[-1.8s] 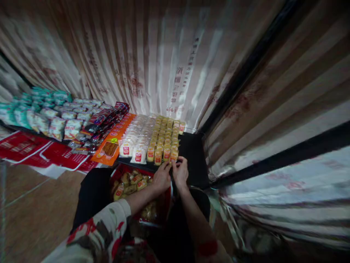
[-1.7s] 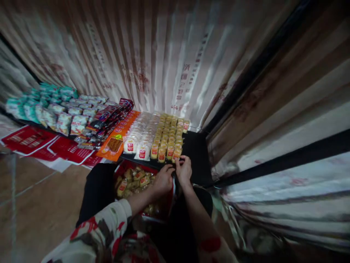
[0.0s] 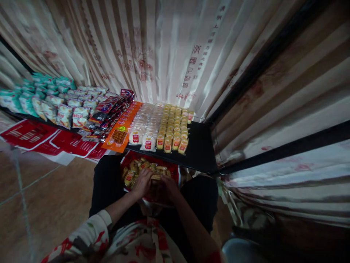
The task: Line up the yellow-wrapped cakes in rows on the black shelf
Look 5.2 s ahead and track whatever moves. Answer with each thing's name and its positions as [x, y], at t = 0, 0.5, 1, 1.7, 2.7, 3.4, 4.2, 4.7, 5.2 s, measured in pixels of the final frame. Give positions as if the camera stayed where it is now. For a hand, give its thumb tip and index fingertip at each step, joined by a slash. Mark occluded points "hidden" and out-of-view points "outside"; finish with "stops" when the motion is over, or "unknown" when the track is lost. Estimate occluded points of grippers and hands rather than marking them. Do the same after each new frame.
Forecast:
yellow-wrapped cake with red label: [155, 177] [166, 172] [181, 167] [179, 148] stops
left hand: [149, 179]/[155, 175] [159, 172]/[161, 165] [175, 171]/[174, 167] [176, 154]/[174, 153] [174, 152]/[173, 152] [175, 151]/[176, 146] [175, 154]/[179, 149] [169, 154]/[171, 148] [171, 150]/[173, 148]

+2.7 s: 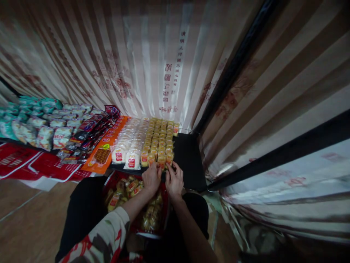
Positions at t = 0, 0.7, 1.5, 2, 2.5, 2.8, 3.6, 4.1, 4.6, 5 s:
left hand: [159, 169]/[159, 168] [160, 168]/[162, 162] [160, 171]/[164, 164] [154, 171]/[155, 164] [155, 166]/[157, 163] [154, 164]/[157, 163] [154, 164]/[158, 160] [155, 165]/[158, 159] stops
right hand: [169, 172]/[166, 164] [169, 171]/[170, 161] [168, 170]/[169, 160] [167, 170]/[169, 160] [165, 169]/[169, 161] [164, 168]/[168, 161] [165, 168]/[169, 162] [158, 140]/[159, 133] [153, 130]/[155, 130] [153, 128]/[155, 129]

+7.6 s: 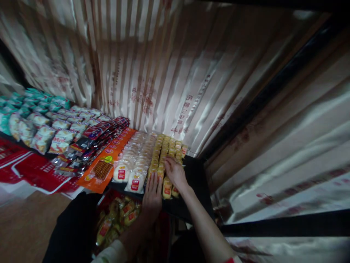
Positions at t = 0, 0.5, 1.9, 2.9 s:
right hand: [166, 162]/[162, 161] [164, 168]/[159, 167] [161, 151]/[161, 149] [161, 148]/[163, 146]

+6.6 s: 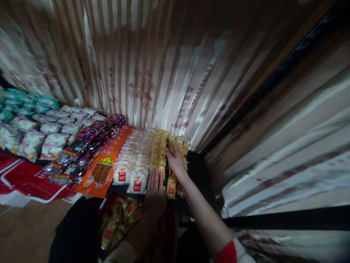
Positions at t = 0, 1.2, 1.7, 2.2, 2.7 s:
yellow-wrapped cake with red label: [172, 188] [169, 180] [167, 178] [168, 177] [168, 175]
right hand: [167, 149]/[169, 143] [168, 188]/[174, 176] [167, 182]/[174, 170] stops

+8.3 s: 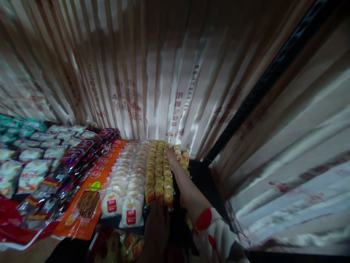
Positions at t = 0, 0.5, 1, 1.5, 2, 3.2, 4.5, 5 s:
yellow-wrapped cake with red label: [189, 221] [189, 221] [189, 221] [196, 227] [204, 215] stops
row of yellow-wrapped cakes: [183, 164] [183, 164] [183, 164] [183, 164] [186, 183] [185, 179] [179, 180] hidden

